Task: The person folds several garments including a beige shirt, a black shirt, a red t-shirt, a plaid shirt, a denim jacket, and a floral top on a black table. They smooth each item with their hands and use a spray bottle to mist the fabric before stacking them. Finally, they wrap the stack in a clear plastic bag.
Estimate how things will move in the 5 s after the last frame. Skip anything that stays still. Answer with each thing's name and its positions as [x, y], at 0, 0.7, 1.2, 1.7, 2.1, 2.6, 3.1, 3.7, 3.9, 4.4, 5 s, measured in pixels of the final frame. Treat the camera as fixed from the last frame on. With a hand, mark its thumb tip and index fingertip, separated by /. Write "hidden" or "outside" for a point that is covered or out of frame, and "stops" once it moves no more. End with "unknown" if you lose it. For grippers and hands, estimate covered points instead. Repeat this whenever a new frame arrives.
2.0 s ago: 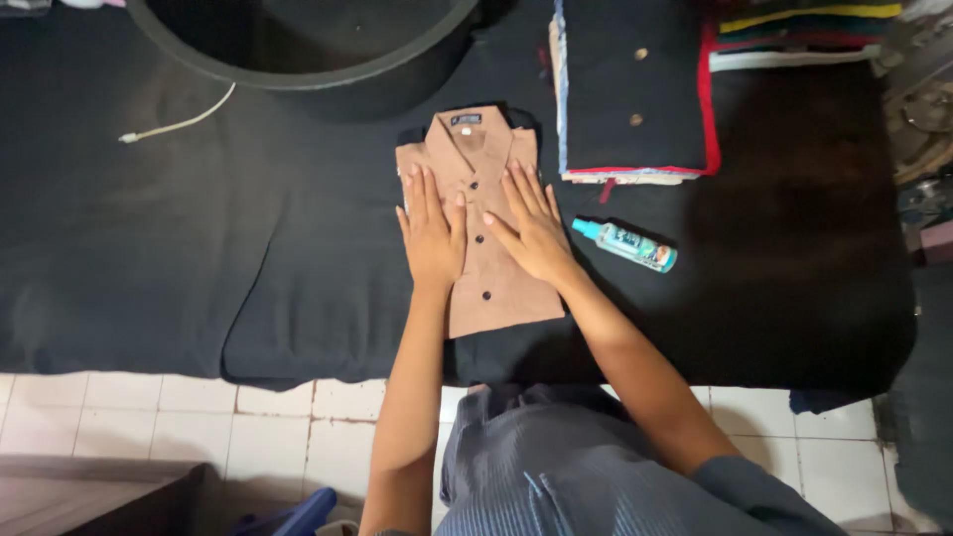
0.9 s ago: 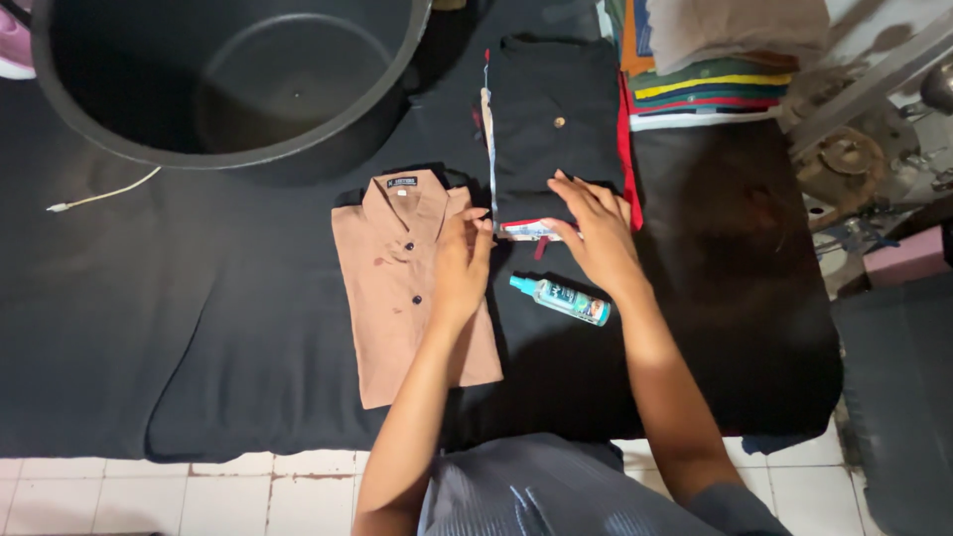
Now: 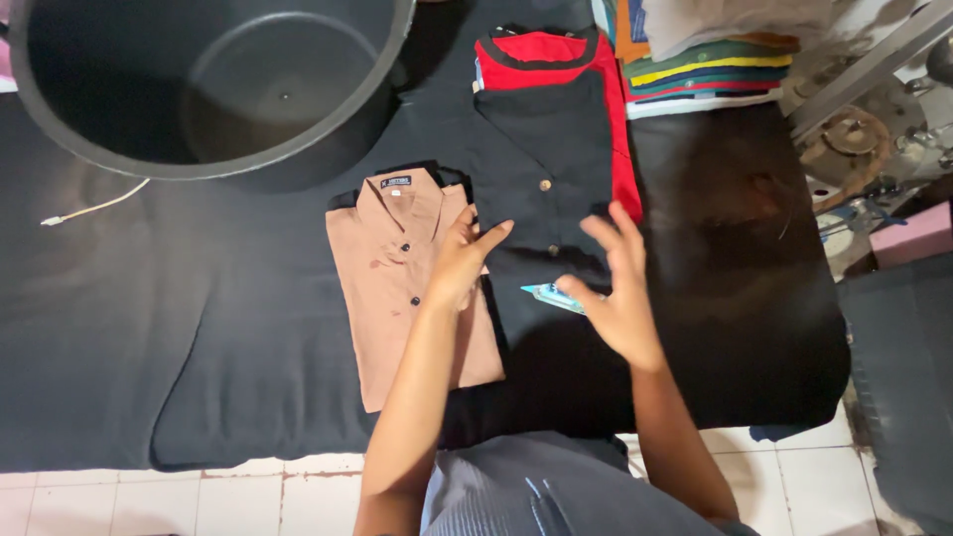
black buttoned shirt: [542, 182] [529, 229] [431, 171] [405, 194] [402, 203] [403, 189] [396, 202] [382, 206] [397, 195] stops
teal spray bottle: [563, 298] [563, 298] [563, 298] [563, 298] [563, 298] [563, 298] [563, 298] [563, 298] [563, 298] [563, 298] [511, 204]
left hand: [509, 225]/[505, 203] [492, 260]/[470, 207] [405, 211]/[364, 145] [403, 240]/[365, 189] [403, 250]/[366, 199] [377, 145]/[331, 113] [363, 143]/[353, 141] [355, 156]/[325, 146] [395, 182]/[364, 158] [399, 173]/[364, 142] [469, 243]/[428, 206]
right hand: [562, 279]/[589, 229] [584, 223]/[590, 183] [507, 155]/[516, 102] [496, 214]/[502, 165] [491, 230]/[498, 208] [473, 148]/[496, 111] [467, 154]/[475, 118] [464, 163]/[477, 123] [432, 177]/[451, 132] [427, 174]/[446, 129] [537, 244]/[543, 216]

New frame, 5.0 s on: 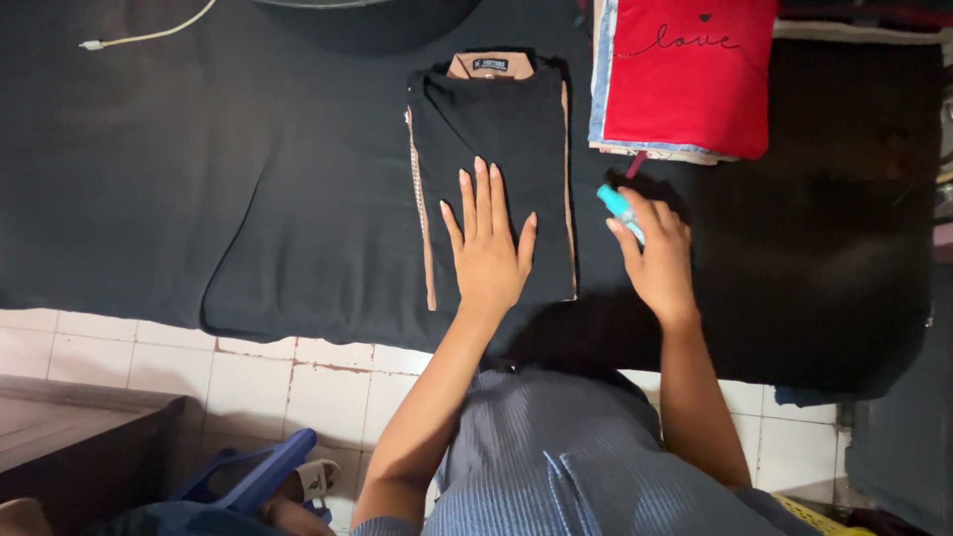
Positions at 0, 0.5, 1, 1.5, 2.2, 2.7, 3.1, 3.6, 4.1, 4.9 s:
teal spray bottle: [634, 220] [595, 252] [566, 212] [564, 145] [552, 194] [551, 243] [609, 254] [663, 247] [657, 262] [657, 262]
left hand: [532, 216]/[490, 169] [529, 222]/[485, 177] [487, 216]/[465, 174] [491, 215]/[468, 176] [439, 225]/[407, 188] [426, 230]/[403, 191] [476, 221]/[472, 176] [531, 227]/[508, 184] [522, 217]/[502, 171] [552, 96]/[577, 92]
right hand: [610, 222]/[621, 189] [635, 180]/[587, 218] [512, 186]/[545, 198] [504, 118]/[547, 139] [483, 180]/[532, 184] [486, 237]/[533, 231] [540, 228]/[575, 242] [638, 227]/[671, 195] [627, 175]/[660, 124] [651, 180]/[651, 139]

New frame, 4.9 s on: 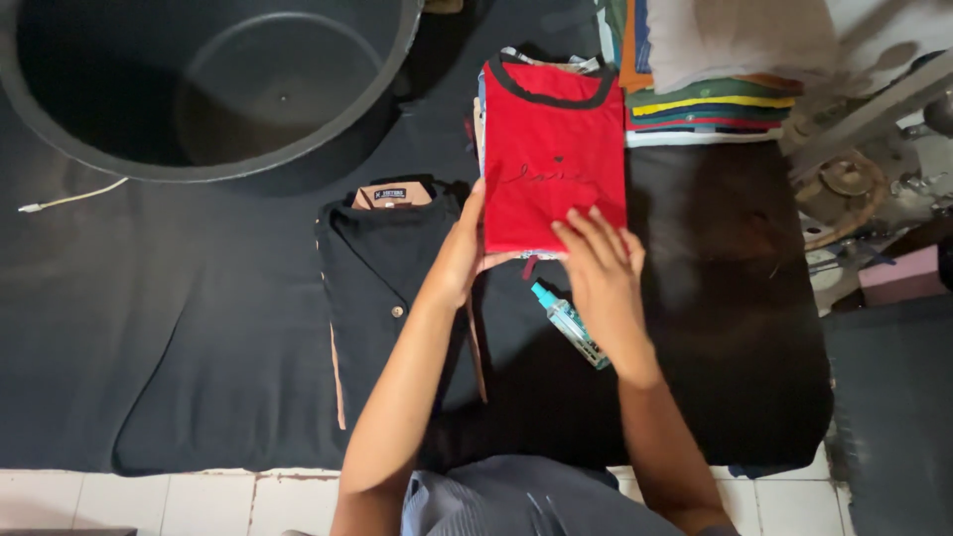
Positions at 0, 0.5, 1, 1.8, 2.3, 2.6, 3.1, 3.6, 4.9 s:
red t-shirt with love print: [554, 158] [548, 174] [530, 227] [422, 296] [434, 273] [420, 255] [417, 249] [425, 255] [444, 278]
left hand: [474, 194]/[499, 187] [507, 195]/[500, 170] [445, 188]/[462, 156] [400, 337]/[395, 294] [393, 250]/[365, 234] [382, 239]/[346, 189] [381, 242]/[341, 218] [383, 277]/[358, 261] [414, 259]/[403, 230]
right hand: [565, 256]/[559, 222] [616, 244]/[609, 246] [706, 187]/[693, 198] [530, 356]/[519, 323] [506, 247]/[509, 239] [497, 225]/[495, 205] [499, 250]/[504, 231] [503, 261]/[509, 243] [435, 307]/[451, 258]

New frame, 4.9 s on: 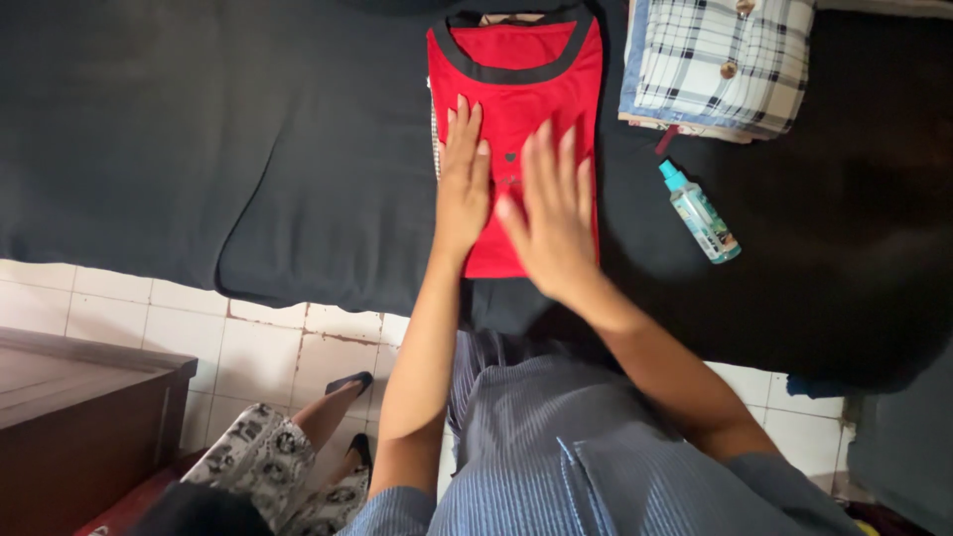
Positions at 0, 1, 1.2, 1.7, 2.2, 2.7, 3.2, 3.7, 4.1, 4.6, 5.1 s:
teal spray bottle: [701, 214] [701, 214] [701, 214] [680, 242] [632, 215] [642, 138] [615, 184] [622, 226] [656, 229] [758, 231] [863, 217]
left hand: [482, 144]/[471, 105] [501, 130]/[473, 92] [563, 169]/[530, 119] [581, 201]/[548, 148] [567, 196]/[519, 147] [512, 188]/[484, 151] [496, 183]/[482, 142] [489, 171]/[481, 133] [496, 170]/[487, 134] [511, 174]/[493, 128] [606, 193]/[577, 132]
right hand: [500, 206]/[526, 148] [536, 178]/[558, 125] [635, 204]/[672, 161] [725, 220]/[686, 186] [632, 159]/[599, 185] [560, 115]/[600, 131] [531, 156]/[579, 158] [530, 210]/[581, 201] [562, 217]/[625, 177] [662, 213]/[707, 192] [687, 214]/[726, 165]

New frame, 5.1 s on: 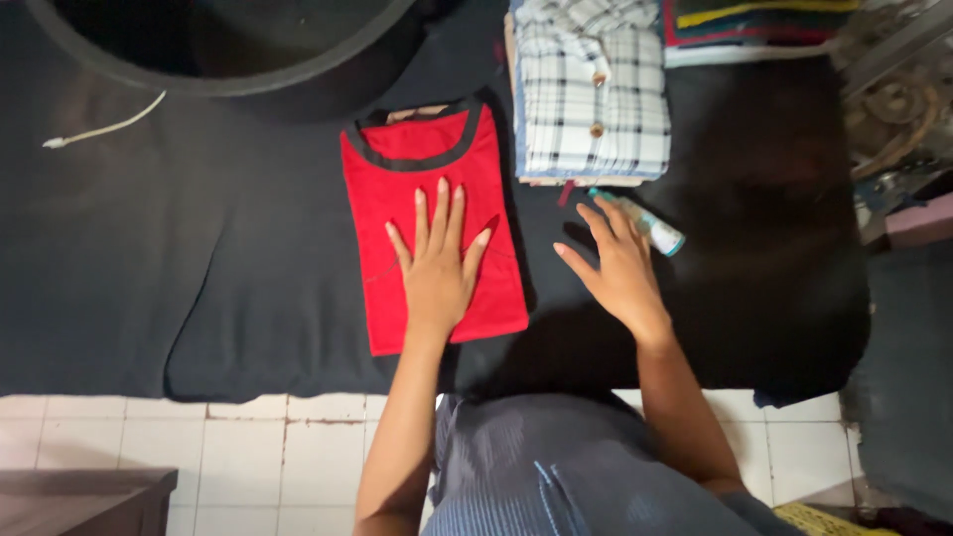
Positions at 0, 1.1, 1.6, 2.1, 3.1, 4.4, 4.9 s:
white plaid shirt: [591, 80] [586, 107] [580, 103] [573, 120] [579, 117] [530, 194] [411, 204]
left hand: [487, 234]/[456, 187] [522, 199]/[509, 177] [522, 202]/[509, 175] [538, 208]/[529, 159] [505, 179]/[487, 167] [476, 183]/[476, 144] [362, 229]/[353, 200]
right hand: [560, 245]/[584, 203] [611, 89]/[629, 57] [602, 67]/[607, 34] [592, 56]/[601, 43] [641, 172]/[649, 175] [576, 196]/[578, 150] [465, 221]/[473, 177]

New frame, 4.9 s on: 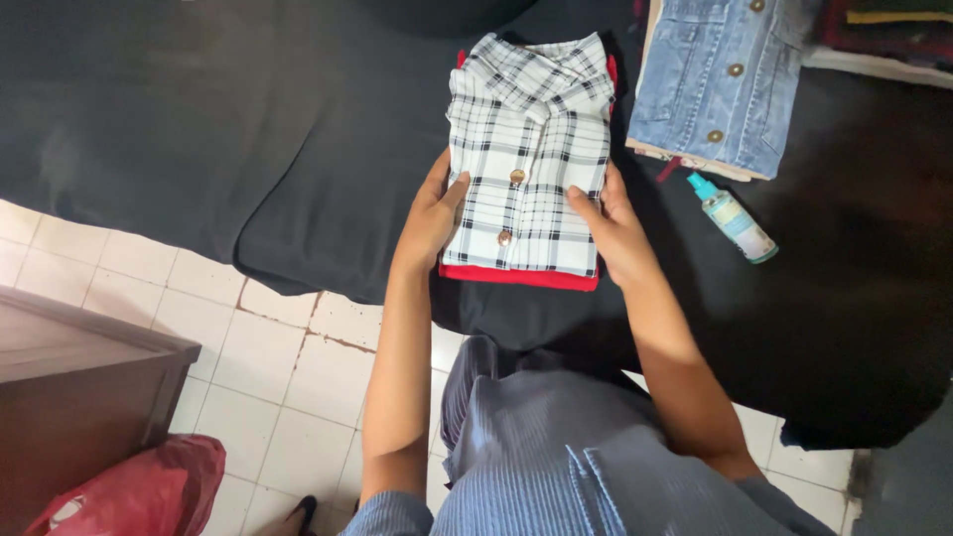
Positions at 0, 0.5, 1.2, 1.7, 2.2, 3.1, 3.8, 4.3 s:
teal spray bottle: [734, 220] [734, 220] [734, 220] [639, 228] [499, 457] [456, 509] [456, 454] [561, 375]
left hand: [466, 176]/[462, 146] [468, 205]/[444, 165] [517, 179]/[503, 137] [508, 201]/[472, 161] [477, 411]/[432, 388] [450, 463]/[417, 433] [446, 434]/[415, 395] [468, 381]/[445, 343]
right hand: [571, 191]/[587, 150] [576, 226]/[619, 186] [639, 219]/[663, 198] [639, 214]/[636, 186] [504, 385]/[475, 376] [456, 446]/[440, 434] [465, 345]/[463, 417] [510, 342]/[546, 341]

